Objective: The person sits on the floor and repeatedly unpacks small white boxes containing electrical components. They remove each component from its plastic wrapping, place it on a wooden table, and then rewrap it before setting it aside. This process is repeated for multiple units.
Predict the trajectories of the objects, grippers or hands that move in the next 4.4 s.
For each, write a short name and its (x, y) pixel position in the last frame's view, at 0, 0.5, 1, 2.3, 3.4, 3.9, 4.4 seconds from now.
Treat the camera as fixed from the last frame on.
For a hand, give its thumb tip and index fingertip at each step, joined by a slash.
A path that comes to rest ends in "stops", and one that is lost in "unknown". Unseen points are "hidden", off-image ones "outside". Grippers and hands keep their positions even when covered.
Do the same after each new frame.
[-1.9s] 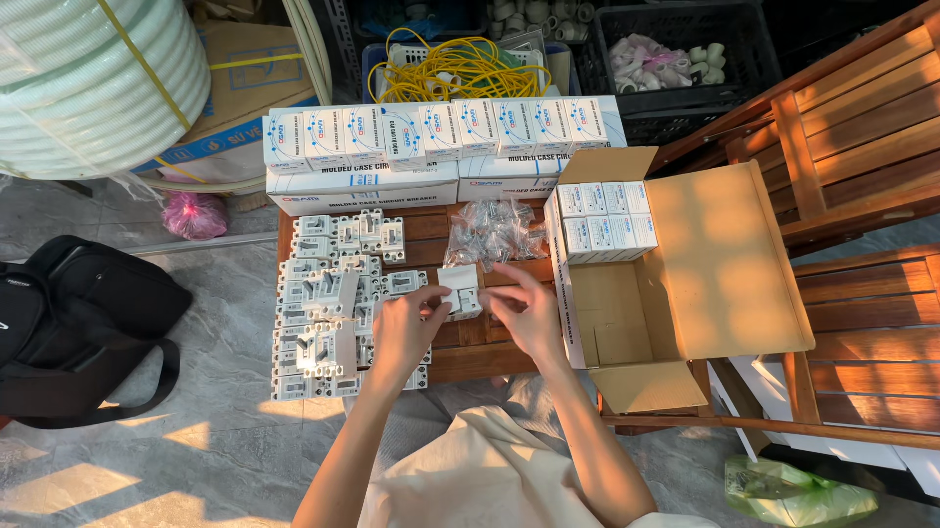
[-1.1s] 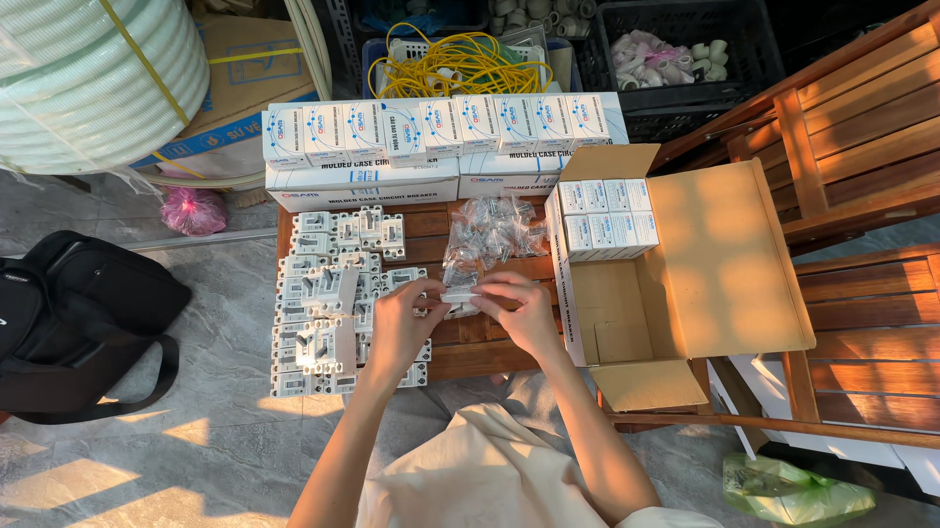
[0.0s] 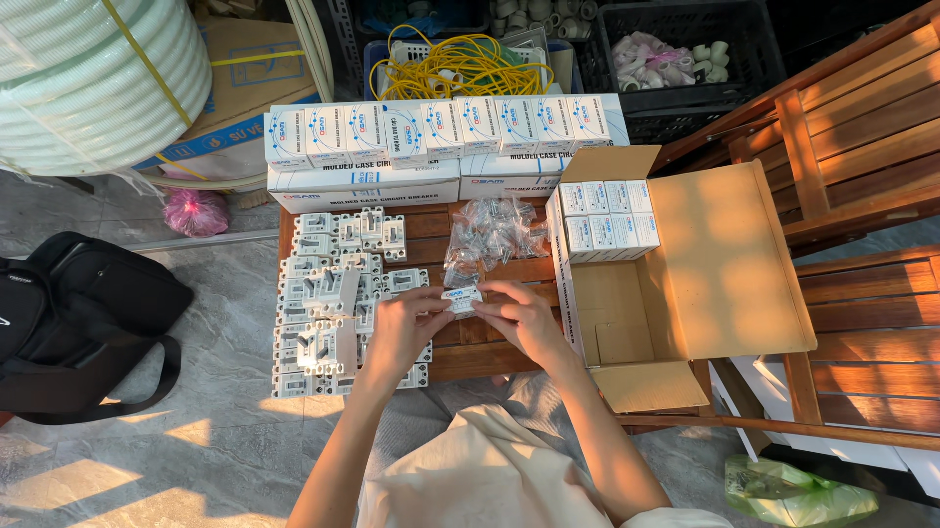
small white product box: (461, 301) (461, 303) (464, 305) (635, 106) (616, 117) stops
left hand: (448, 315)/(450, 300) (449, 324)/(446, 321) (453, 322)/(453, 299) (513, 368)/(510, 342) stops
right hand: (480, 309)/(473, 304) (471, 319)/(470, 311) (473, 311)/(470, 291) (648, 107)/(662, 91) (632, 125)/(627, 128) (591, 149)/(586, 148) (579, 264)/(578, 220)

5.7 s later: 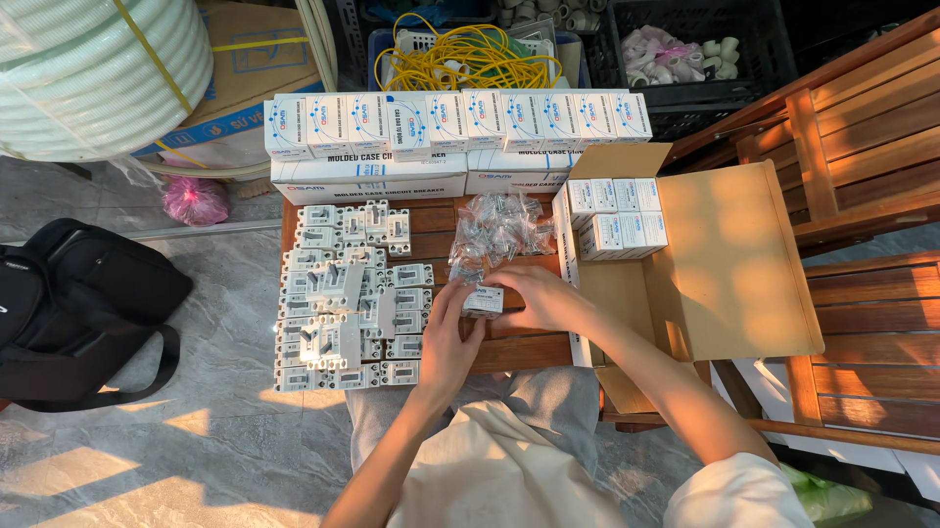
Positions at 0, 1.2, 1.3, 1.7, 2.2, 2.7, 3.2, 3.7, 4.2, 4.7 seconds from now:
white circuit breaker: (341, 283) (341, 283) (341, 283) (341, 283) (341, 283) (341, 283) (341, 283) (341, 283) (335, 277) (446, 289)
left hand: (481, 317)/(473, 287) (470, 302)/(481, 302) (484, 280)/(498, 274) (493, 292)/(480, 282) (475, 292)/(463, 259) (447, 300)/(461, 269) (453, 298)/(464, 270) (353, 270)/(316, 259) (356, 277)/(327, 269) (452, 308)/(449, 273)
right hand: (494, 324)/(479, 280) (501, 313)/(493, 278) (495, 315)/(490, 272) (491, 318)/(498, 247) (485, 317)/(490, 273) (488, 295)/(497, 280) (506, 295)/(496, 296) (517, 294)/(508, 300) (525, 299)/(537, 288) (487, 293)/(479, 267)

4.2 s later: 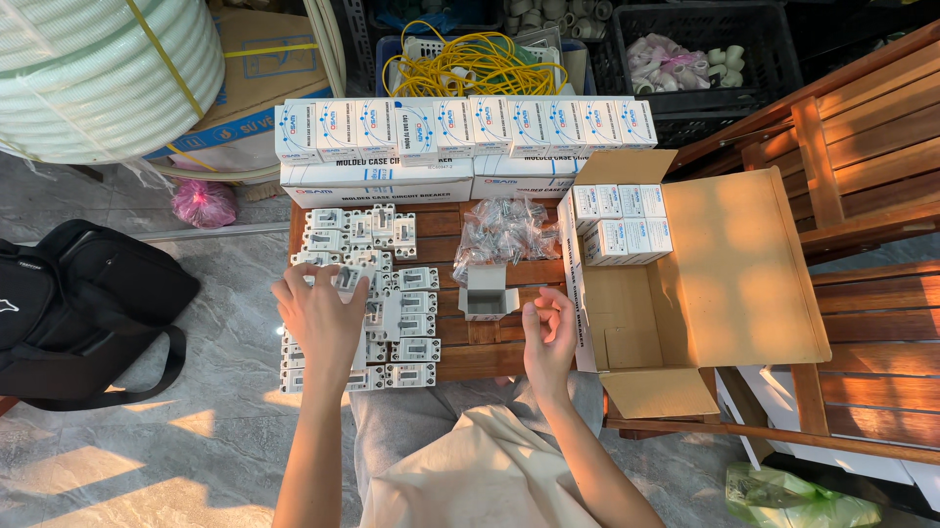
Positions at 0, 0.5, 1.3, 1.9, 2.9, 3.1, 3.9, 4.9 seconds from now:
white circuit breaker: (342, 282) (452, 295) (478, 298) (509, 289) (503, 298) (500, 302) (492, 303) (492, 303)
left hand: (363, 282)/(335, 273) (458, 313)/(456, 279) (481, 310)/(463, 281) (475, 323)/(466, 287) stops
right hand: (530, 305)/(542, 294) (493, 299)/(485, 273) (493, 303)/(495, 281) (533, 287)/(531, 277) (499, 296)/(519, 285) (495, 298)/(508, 287) (506, 254)/(512, 250) (514, 252)/(523, 238)

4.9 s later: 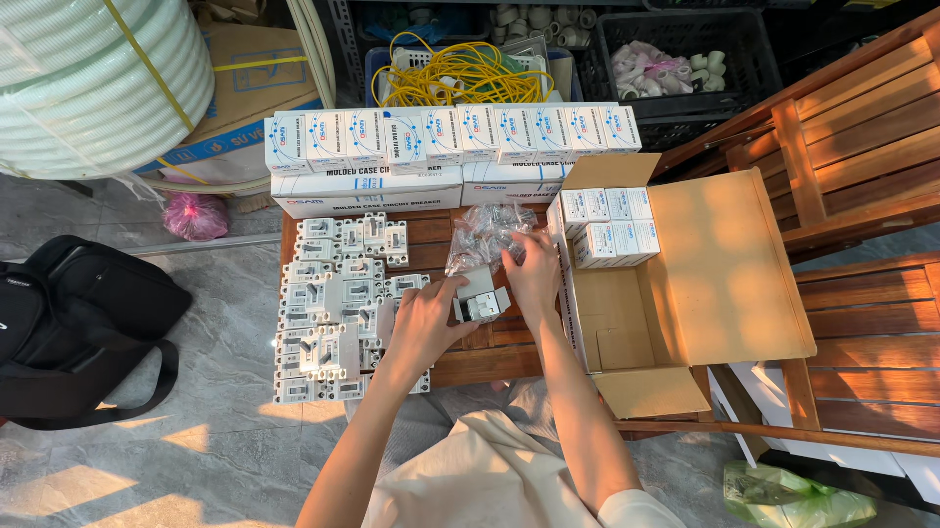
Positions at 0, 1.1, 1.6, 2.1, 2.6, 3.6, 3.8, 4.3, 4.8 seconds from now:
small clear bag of screws: (515, 252) (486, 280) (480, 279) (466, 302) (468, 307) hidden hidden hidden hidden
left hand: (469, 328)/(464, 285) (484, 298)/(480, 275) (474, 296)/(470, 288) (454, 308)/(452, 303) (462, 311)/(468, 305) (466, 318)/(466, 288) (461, 313)/(470, 301) (464, 308)/(475, 306) (466, 315)/(465, 317)
right hand: (506, 253)/(514, 240) (489, 293)/(493, 267) (487, 293)/(489, 266) (470, 310)/(470, 294) (521, 290)/(517, 271) (494, 296)/(491, 290) (489, 299)/(487, 293) (490, 303)/(486, 295) (493, 312)/(491, 302)

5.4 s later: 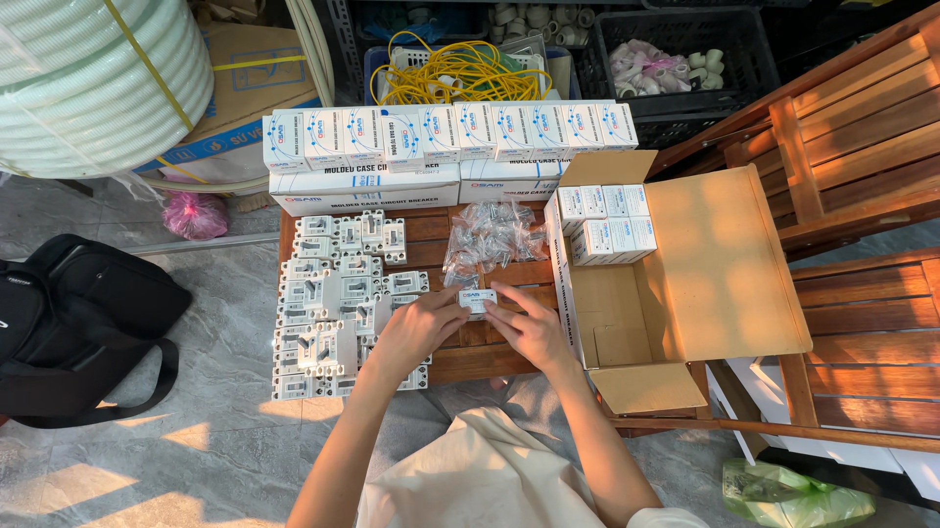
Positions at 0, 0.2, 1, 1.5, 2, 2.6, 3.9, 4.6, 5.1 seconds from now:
small white product box: (477, 302) (477, 302) (479, 302) (477, 305) (290, 151) (278, 121) stops
small white product box: (596, 239) (596, 239) (596, 239) (596, 239) (596, 239) (596, 239) (602, 236) (513, 264) (497, 317)
left hand: (460, 319)/(460, 322) (460, 319)/(458, 321) (464, 317)/(464, 311) (471, 320)/(477, 289) (312, 170)/(312, 140) (274, 159)/(279, 137) (496, 358)/(484, 331) (492, 340)/(485, 308) (474, 311)/(482, 290)
right hand: (487, 313)/(480, 304) (489, 314)/(484, 303) (490, 314)/(486, 287) (491, 317)/(514, 275) (497, 317)/(514, 288) (495, 316)/(509, 290) (589, 249)/(614, 236) (520, 274)/(538, 237) (485, 305)/(489, 267)

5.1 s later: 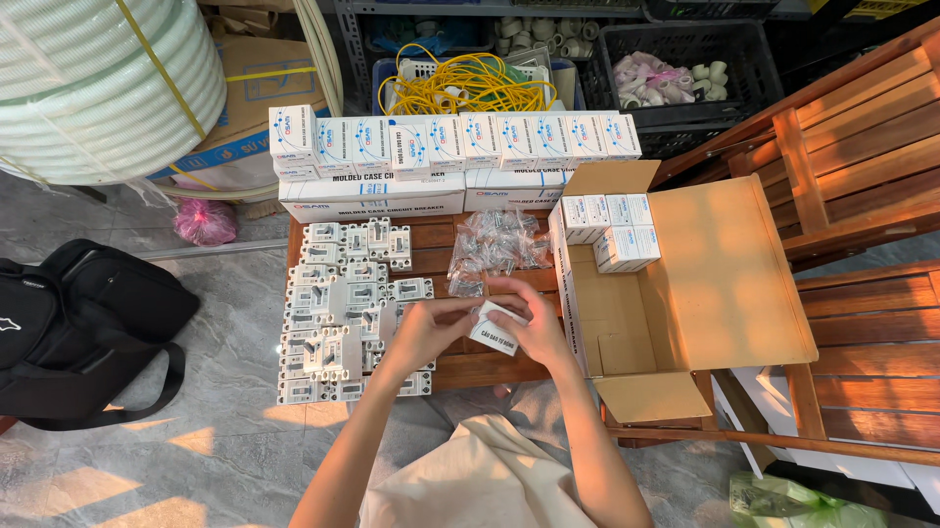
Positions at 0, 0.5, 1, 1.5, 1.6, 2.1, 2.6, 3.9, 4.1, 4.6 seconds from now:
small white product box: (498, 327) (497, 326) (498, 327) (494, 319) (495, 316) (497, 313) (473, 300) (491, 302) stops
left hand: (475, 321)/(484, 300) (474, 331)/(474, 302) (477, 335)/(474, 303) (471, 328)/(478, 294) (466, 323)/(481, 291) (480, 296)/(485, 278) (486, 320)/(481, 274) (467, 320)/(479, 290) (472, 312)/(485, 293) (392, 329)/(361, 329)
right hand: (486, 315)/(491, 278) (490, 314)/(484, 300) (490, 314)/(484, 300) (475, 348)/(482, 295) (478, 340)/(483, 293) (468, 336)/(501, 288) (484, 321)/(495, 292) (526, 304)/(514, 299) (532, 301)/(522, 294) (537, 298)/(532, 288)

